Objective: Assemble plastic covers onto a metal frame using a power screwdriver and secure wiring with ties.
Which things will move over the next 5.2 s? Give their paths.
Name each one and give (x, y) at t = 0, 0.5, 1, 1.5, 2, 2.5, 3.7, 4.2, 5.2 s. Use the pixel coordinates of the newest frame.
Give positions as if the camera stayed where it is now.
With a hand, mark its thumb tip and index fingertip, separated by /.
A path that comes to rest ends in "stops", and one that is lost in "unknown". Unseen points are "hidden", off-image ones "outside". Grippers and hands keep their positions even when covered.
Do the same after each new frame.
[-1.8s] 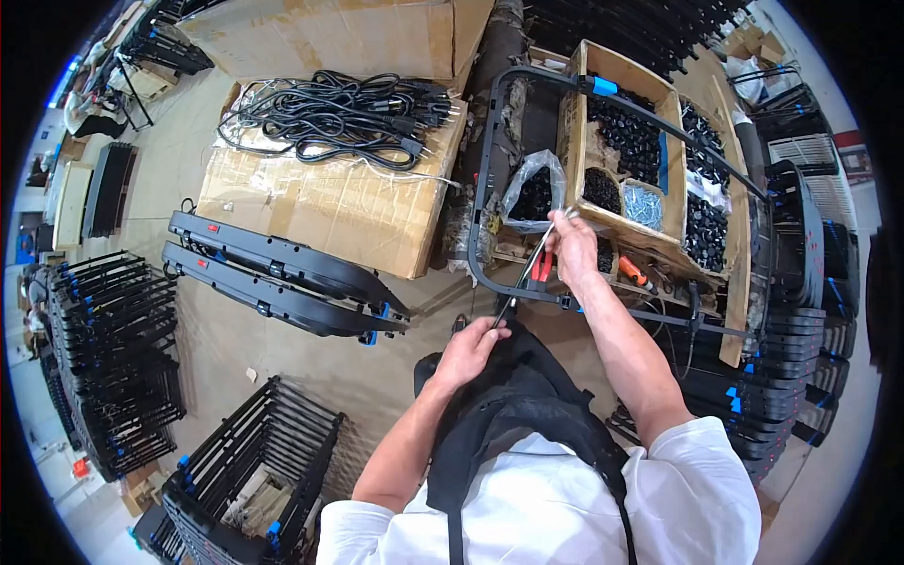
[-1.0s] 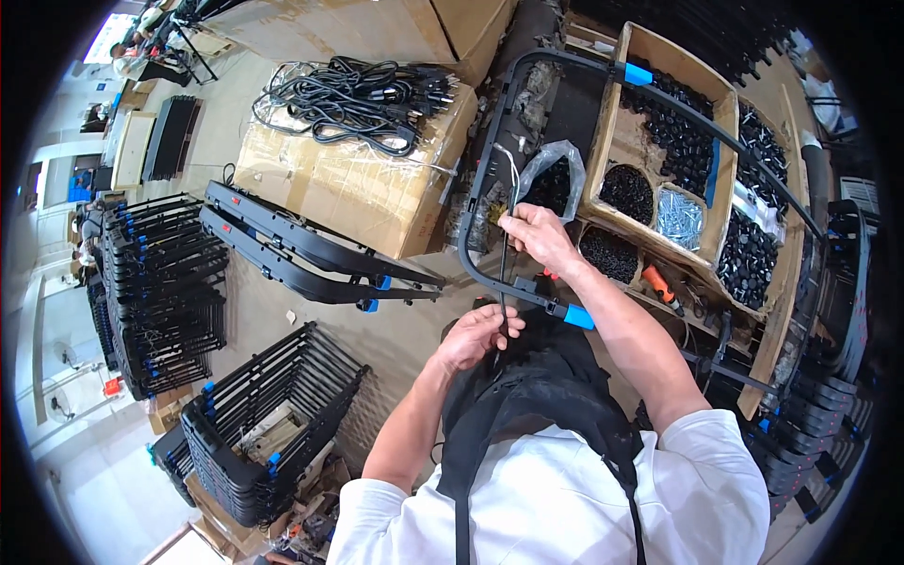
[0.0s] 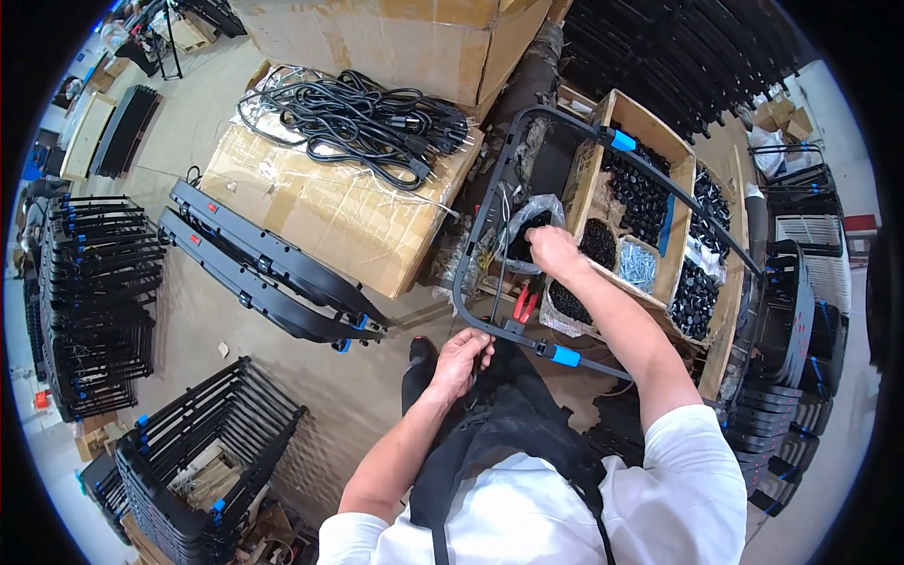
black power cord with exposed wire ends: (494, 309) (495, 313) (494, 316) (487, 331) (486, 334) (478, 340) stops
small black cord clip: hidden (537, 229) (540, 324) (487, 334) (483, 342) (478, 341) stops
red-handled pliers: (525, 302) (525, 302) (525, 302) (525, 302) (525, 302) (525, 302) (525, 302) (526, 292) (490, 395)
left hand: (486, 336)/(490, 340) (487, 335)/(491, 339) (485, 334)/(490, 337) (481, 332)/(484, 332) (476, 342)/(480, 352) (477, 341)/(479, 344) (467, 348)/(468, 349) (470, 353)/(472, 361) (471, 351)/(475, 352)
right hand: (535, 243)/(533, 242) (540, 237)/(543, 225) (545, 324)/(537, 328) (493, 335)/(484, 335) (495, 354)/(493, 336) (490, 344)/(489, 337) (490, 375)/(495, 355) (516, 301)/(533, 300) (478, 417)/(498, 371)

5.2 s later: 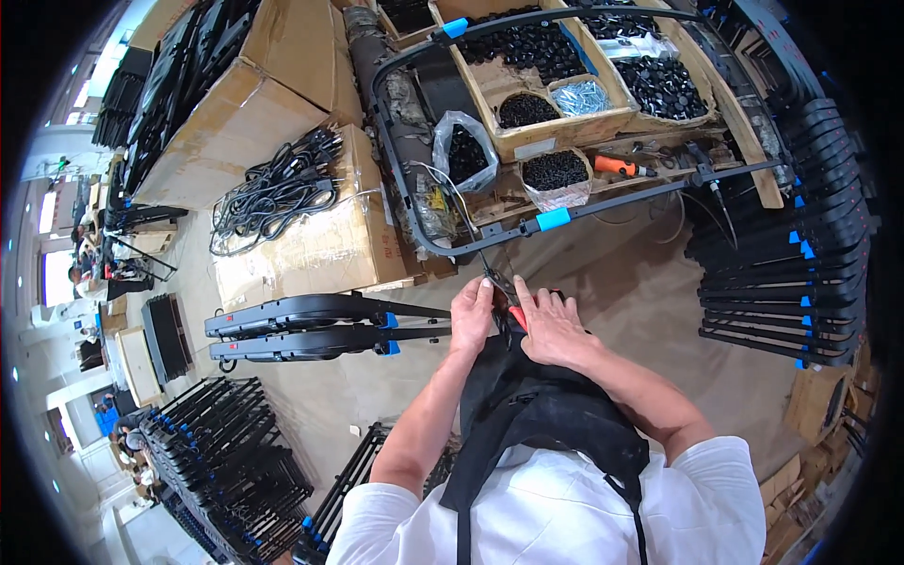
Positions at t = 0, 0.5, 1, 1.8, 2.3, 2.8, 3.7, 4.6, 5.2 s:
red-handled pliers: (513, 304) (503, 306) (493, 294) (517, 292) (529, 225) (524, 214) stops
black vented plastic cover: (177, 92) (177, 92) (177, 92) (177, 92) (177, 92) (159, 72) (438, 113) (418, 148) (412, 135)
left hand: (489, 281)/(498, 280) (454, 240)/(448, 243) (481, 207)/(470, 213) (478, 201)/(470, 211) (409, 149)/(407, 144) (140, 127)/(132, 103) (311, 110)/(289, 95) (445, 194)/(430, 180) (556, 198)/(568, 189)
right hand: (536, 334)/(524, 281) (524, 328)/(510, 283) (502, 311)/(495, 267) (530, 314)/(535, 282) (518, 232)/(524, 227) (557, 247)/(561, 250) (478, 100)/(478, 110) (534, 120)/(531, 122) (631, 225)/(623, 234)

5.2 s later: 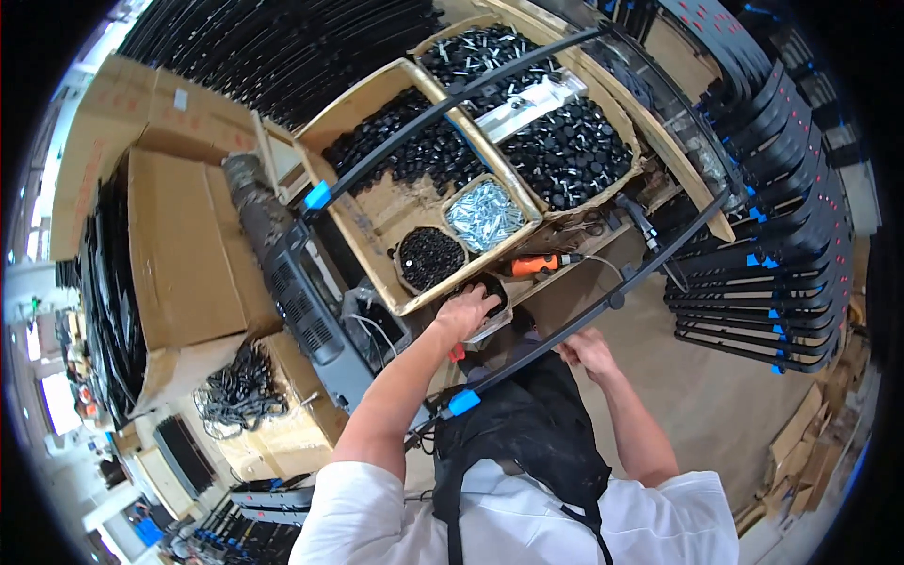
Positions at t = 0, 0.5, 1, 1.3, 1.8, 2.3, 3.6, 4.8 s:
orange power screwdriver: (535, 264) (540, 258) (588, 289) (613, 346) (583, 358) (431, 327) (292, 355) hidden
handful of small black screws: hidden (485, 303) (470, 308) (465, 301) (464, 309) (411, 348) (347, 373) hidden
left hand: (480, 318)/(490, 303) (481, 314)/(484, 305) (478, 295)/(480, 299) (470, 286)/(477, 289) (460, 288)/(472, 284) (381, 329)/(399, 329) (326, 363)/(335, 348) (342, 370)/(332, 361)
right hand: (558, 332)/(553, 340) (520, 260)/(521, 268) (579, 290)/(572, 275) (597, 346)/(598, 323) (556, 371)/(557, 320) (422, 350)/(391, 307) (297, 372)/(277, 339) unknown

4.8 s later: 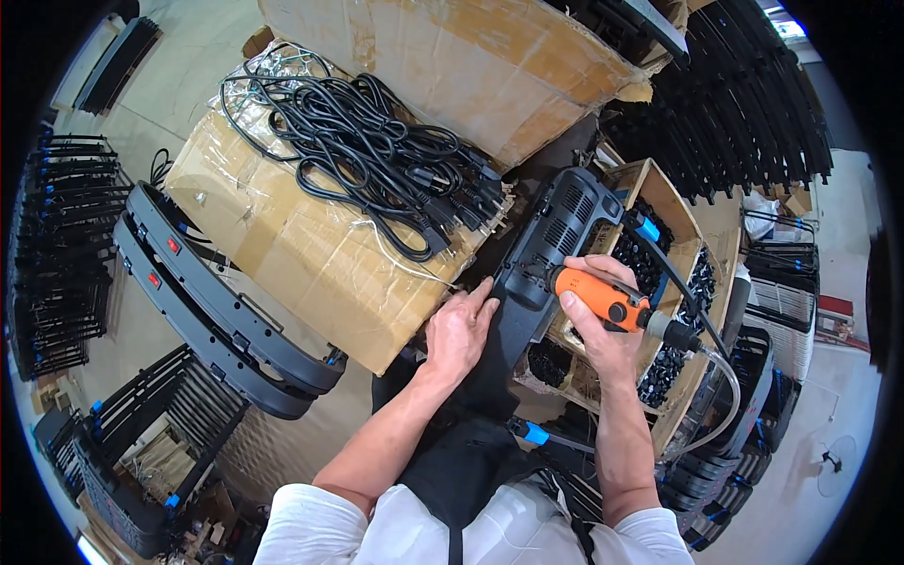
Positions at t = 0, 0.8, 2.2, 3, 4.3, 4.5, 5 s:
orange power screwdriver: hidden (577, 304) (626, 453) (579, 496) (544, 460) (542, 456) (548, 477)
handful of small black screws: hidden hidden (510, 431) (491, 452) (475, 449) (473, 450) (468, 432)
left hand: (494, 305)/(488, 282) (494, 307)/(488, 283) (520, 407)/(532, 413) (500, 428)/(509, 434) (482, 425)/(493, 435) (484, 430)/(494, 435) (471, 409)/(481, 416)

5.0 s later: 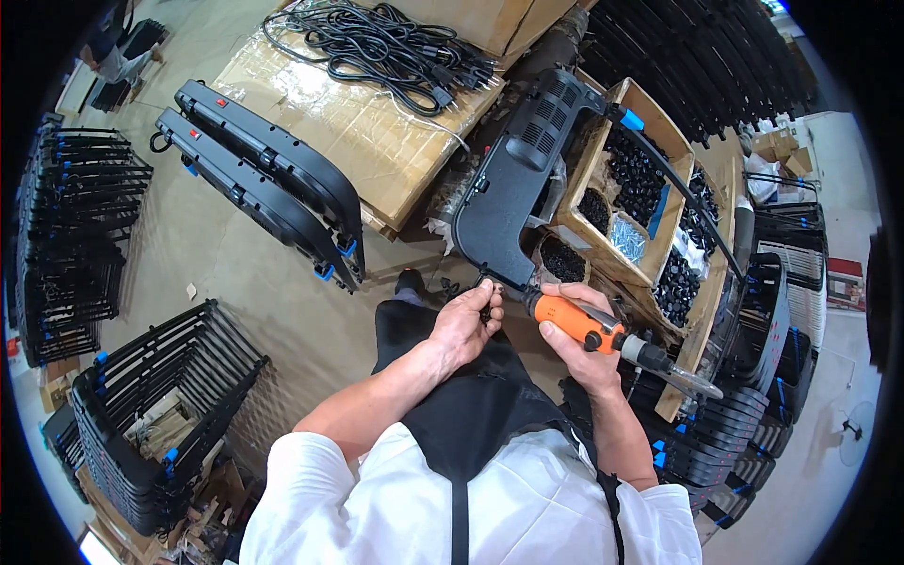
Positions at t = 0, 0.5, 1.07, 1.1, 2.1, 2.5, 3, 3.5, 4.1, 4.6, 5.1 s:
orange power screwdriver: (578, 323) (558, 307) (534, 293) (533, 292) (568, 252) (556, 241) (529, 220) (516, 219) (626, 198) (688, 152) (678, 105)
handful of small black screws: (486, 311) (488, 297) (481, 322) (481, 322) (470, 261) (475, 254) (479, 276) (468, 278) (514, 225) (595, 166) (611, 150)
left hand: (487, 282)/(497, 290) (484, 269)/(498, 275) (492, 293)/(501, 302) (491, 293)/(500, 301) (468, 226)/(483, 234) (474, 219)/(489, 230) (484, 247)/(500, 252) (479, 252)/(492, 263) (519, 192)/(530, 202) (596, 140)/(604, 147) (601, 128)/(617, 137)
right hand: (545, 326)/(562, 290) (526, 310)/(540, 274) (506, 296)/(510, 270) (505, 295)/(510, 270) (531, 259)/(550, 217) (518, 250)/(532, 209) (495, 224)/(506, 194) (484, 223)/(492, 200) (592, 207)/(613, 167) (664, 152)/(674, 128) (658, 101)/(666, 88)

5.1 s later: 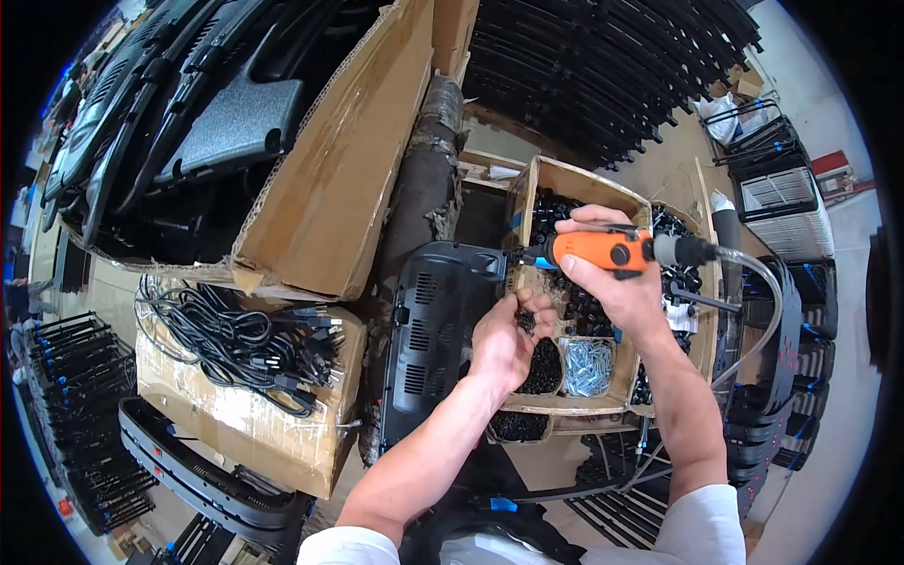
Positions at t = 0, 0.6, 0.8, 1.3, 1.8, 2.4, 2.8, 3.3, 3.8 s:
orange power screwdriver: (600, 250) (553, 244) (555, 241) (574, 260) (538, 230) (494, 214) (498, 212) (504, 276) (457, 271)
handful of small black screws: (525, 321) (512, 340) (514, 336) (504, 291) (492, 285) (496, 356) (482, 343) (453, 310) (442, 303)
left hand: (506, 292)/(531, 293) (511, 307)/(522, 307) (505, 299)/(519, 303) (481, 263)/(497, 262) (469, 261)/(488, 258) (491, 318)/(504, 317) (466, 308)/(483, 312) (426, 284)/(442, 278) (411, 282)/(430, 274)
right hand: (566, 264)/(577, 218) (523, 262)/(524, 232) (524, 261)/(525, 231) (541, 282)/(545, 225) (498, 250)/(504, 201) (467, 242)/(467, 213) (468, 244)/(465, 210) (471, 308)/(469, 242) (424, 298)/(428, 240)

